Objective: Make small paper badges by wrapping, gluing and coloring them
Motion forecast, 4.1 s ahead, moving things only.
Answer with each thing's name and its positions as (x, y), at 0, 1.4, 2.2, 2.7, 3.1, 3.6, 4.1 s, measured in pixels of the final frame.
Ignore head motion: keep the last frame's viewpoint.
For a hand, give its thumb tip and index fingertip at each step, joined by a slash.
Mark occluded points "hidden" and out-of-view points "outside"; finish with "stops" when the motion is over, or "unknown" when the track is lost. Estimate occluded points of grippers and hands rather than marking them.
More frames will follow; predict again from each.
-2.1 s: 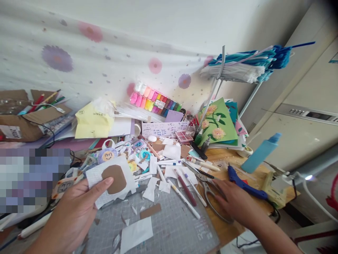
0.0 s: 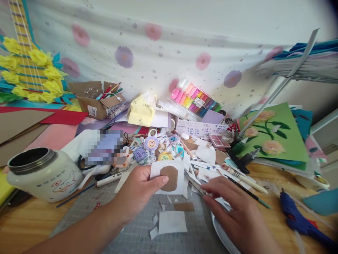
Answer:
white paper with brown cardboard oval: (168, 178) (174, 182) (176, 182) (175, 182) (174, 184) (175, 187) (172, 182)
large metal scissors: (211, 205) (235, 202) stops
left hand: (170, 176)/(174, 176) (178, 186)/(183, 193) (171, 176)/(176, 189) (176, 183)/(172, 200) (180, 191)/(182, 192) (179, 188)/(184, 193) (173, 178)/(172, 179)
right hand: (206, 196)/(202, 191) (179, 183)/(182, 184) (184, 188)/(186, 188) (181, 183)/(184, 184) (180, 182)/(183, 183) (182, 184)/(184, 157) (196, 173)/(196, 163)

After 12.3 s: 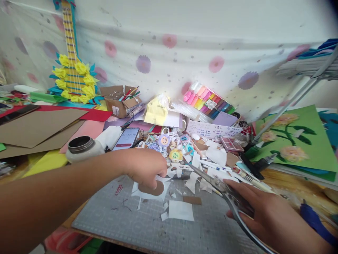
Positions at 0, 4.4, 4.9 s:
white paper with brown cardboard oval: (151, 188) (166, 157) (164, 155)
left hand: (150, 182)/(151, 174) (169, 153)/(167, 156) (164, 150)/(167, 148)

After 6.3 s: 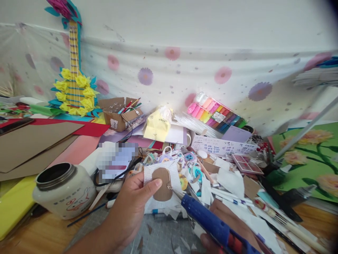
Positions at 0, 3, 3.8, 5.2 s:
white paper with brown cardboard oval: (162, 186) (170, 200) (178, 215) (183, 223)
left hand: (164, 177)/(166, 170) (173, 192)/(176, 188) (182, 206)/(183, 203) (187, 219)/(191, 219)
right hand: (203, 232)/(209, 234) (201, 213)/(192, 207) (192, 216)/(186, 212) (195, 210)/(189, 214)

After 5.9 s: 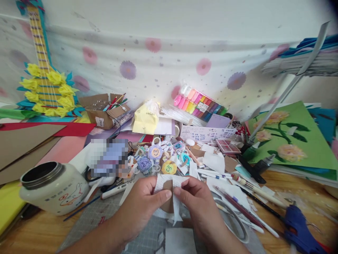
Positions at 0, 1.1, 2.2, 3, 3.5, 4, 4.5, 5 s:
white paper with brown cardboard oval: (169, 196) (170, 199) (160, 184) (164, 185) (168, 191) (170, 193) (165, 185) (163, 185)
left hand: (174, 190)/(178, 185) (176, 192)/(178, 189) (165, 177)/(169, 173) (168, 179)/(171, 175) (172, 184)/(173, 185) (174, 187)/(169, 195) (168, 179)/(171, 175) (167, 179)/(171, 174)
right hand: (175, 187)/(179, 192) (174, 186)/(177, 191) (175, 187)/(175, 191) (170, 187)/(174, 190) (175, 181)/(177, 188) (173, 180)/(179, 191) (182, 178)/(177, 184) (170, 189)/(174, 189)

